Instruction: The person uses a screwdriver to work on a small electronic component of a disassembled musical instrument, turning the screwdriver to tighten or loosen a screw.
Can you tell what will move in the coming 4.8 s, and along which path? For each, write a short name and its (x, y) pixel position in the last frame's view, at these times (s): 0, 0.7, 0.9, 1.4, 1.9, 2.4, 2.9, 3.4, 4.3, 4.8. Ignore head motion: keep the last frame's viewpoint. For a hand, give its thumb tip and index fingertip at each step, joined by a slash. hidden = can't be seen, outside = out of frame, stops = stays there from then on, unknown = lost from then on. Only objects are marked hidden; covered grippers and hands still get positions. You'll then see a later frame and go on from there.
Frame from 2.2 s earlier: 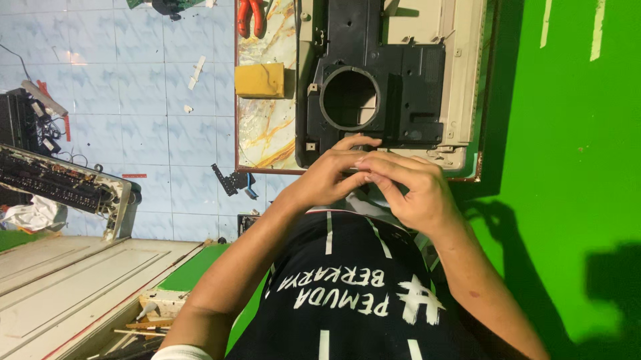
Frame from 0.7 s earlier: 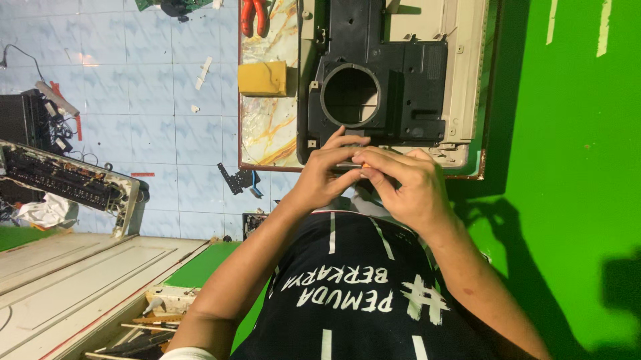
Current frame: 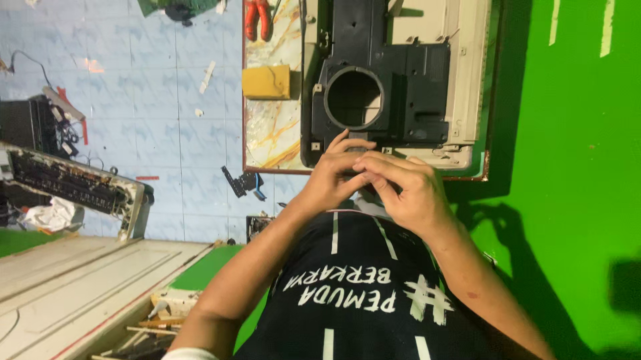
long screwdriver with orange and black handle: (361, 172) (370, 169) (371, 170) (378, 170) (370, 175) (353, 155) (311, 136) (280, 123) (167, 158) (89, 200)
left hand: (373, 178)/(377, 163) (372, 176)/(375, 161) (370, 177)/(378, 161) (373, 180)/(381, 163) (368, 179)/(376, 167) (355, 167)/(365, 154) (347, 154)/(349, 141) (312, 159)/(319, 162) (195, 188)/(208, 197) (125, 219)/(136, 225)
right hand: (367, 172)/(360, 163) (368, 173)/(362, 160) (369, 177)/(357, 157) (369, 176)/(373, 162) (371, 179)/(362, 163) (382, 168)/(377, 144) (375, 167)/(371, 156) (359, 181)/(356, 177) (248, 167)/(250, 166) (152, 181)/(167, 187)

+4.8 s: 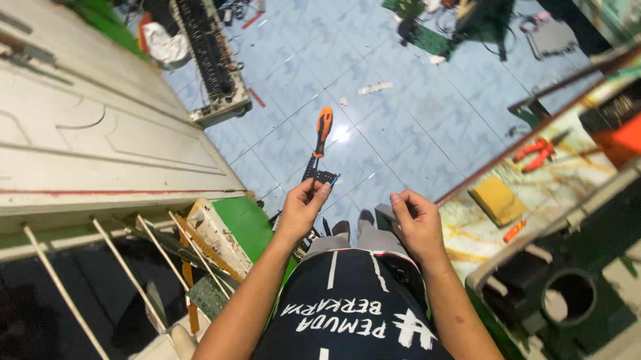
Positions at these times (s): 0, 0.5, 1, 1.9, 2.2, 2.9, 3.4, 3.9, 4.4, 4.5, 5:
long screwdriver with orange and black handle: (319, 148) (282, 97) (293, 42) outside outside outside outside outside (640, 112) (639, 115) outside
left hand: (328, 188)/(326, 197) (281, 134)/(293, 133) (286, 73)/(295, 79) outside outside outside outside outside outside/(624, 102) stops
right hand: (390, 195)/(391, 208) (360, 120)/(355, 124) (341, 60)/(338, 61) (427, 16)/(421, 27) (502, 10)/outside (626, 22)/(632, 33) (635, 64)/(635, 73) (627, 109)/(620, 115) (572, 115)/(568, 118) (565, 120)/(562, 121) (569, 122)/(566, 124)

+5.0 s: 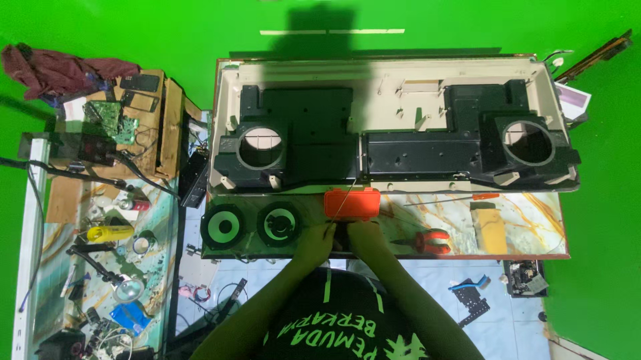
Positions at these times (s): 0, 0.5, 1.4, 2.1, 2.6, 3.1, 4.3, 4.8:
long screwdriver with orange and black handle: (339, 208) (338, 211) (338, 210) (362, 213) (390, 225) (444, 290) outside outside
left hand: (334, 226)/(337, 234) (336, 226)/(338, 233) (336, 224)/(339, 230) (351, 223)/(358, 226) (376, 229)/(375, 235) (431, 290)/(426, 295) outside outside
right hand: (355, 236)/(355, 235) (353, 237)/(354, 238) (350, 241)/(350, 239) (362, 228)/(362, 217) (380, 239)/(381, 238) (445, 302)/(453, 282) outside outside

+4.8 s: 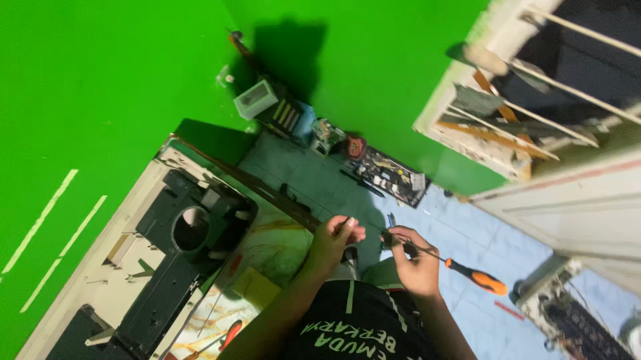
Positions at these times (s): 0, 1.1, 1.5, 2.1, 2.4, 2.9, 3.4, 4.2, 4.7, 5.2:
long screwdriver with orange and black handle: (447, 262) (348, 72) (279, 58) (212, 66) (181, 81) (168, 120) (148, 139) (122, 147) (132, 142) (149, 153)
left hand: (351, 221)/(357, 225) (276, 138)/(281, 137) (234, 139)/(240, 137) (209, 155)/(214, 152) (206, 159)/(212, 157) (214, 184)/(217, 182) (202, 203)/(213, 189) (183, 188)/(190, 185) (186, 187)/(190, 193) (212, 185)/(195, 203)
right hand: (393, 239)/(390, 231) (305, 115)/(304, 114) (244, 105)/(243, 105) (205, 119)/(207, 122) (192, 129)/(197, 135) (189, 158)/(195, 164) (170, 173)/(182, 177) (162, 171)/(170, 176) (167, 167)/(174, 172) (181, 177)/(185, 179)

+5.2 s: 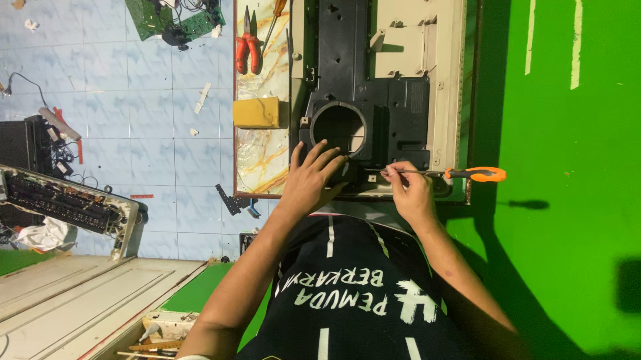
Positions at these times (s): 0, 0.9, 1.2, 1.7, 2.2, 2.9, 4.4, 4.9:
long screwdriver with orange and black handle: (447, 174) (427, 174) (426, 176) (416, 178) (403, 177) (391, 183) (381, 174) (377, 178)
left hand: (343, 184)/(343, 156) (345, 182)/(347, 153) (344, 182)/(347, 152) (345, 182)/(346, 153) (344, 183)/(346, 154) (363, 186)/(372, 159) (373, 182)/(379, 163) (373, 183)/(380, 166)
right hand: (390, 169)/(388, 168) (379, 170)/(381, 168) (379, 170)/(380, 168) (376, 172)/(377, 168) (370, 171)/(373, 169) (372, 180)/(369, 168) (377, 182)/(379, 164) (382, 183)/(373, 167)

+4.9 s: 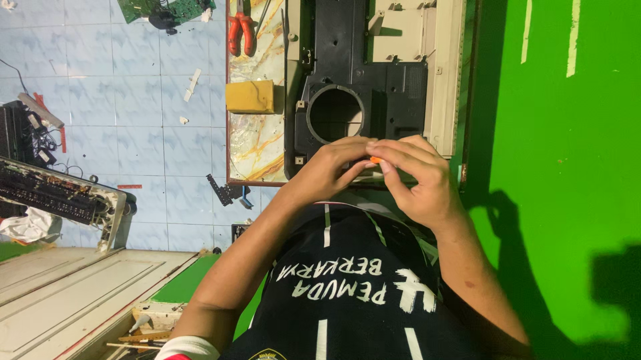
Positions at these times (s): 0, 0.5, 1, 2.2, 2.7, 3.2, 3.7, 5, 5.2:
right hand: (381, 165)/(372, 148) (375, 169)/(366, 155) (376, 163)/(366, 150) (372, 155)/(375, 138) (375, 160)/(368, 137) (373, 160)/(380, 127) (375, 163)/(368, 144) (374, 160)/(371, 143) (376, 173)/(366, 150)

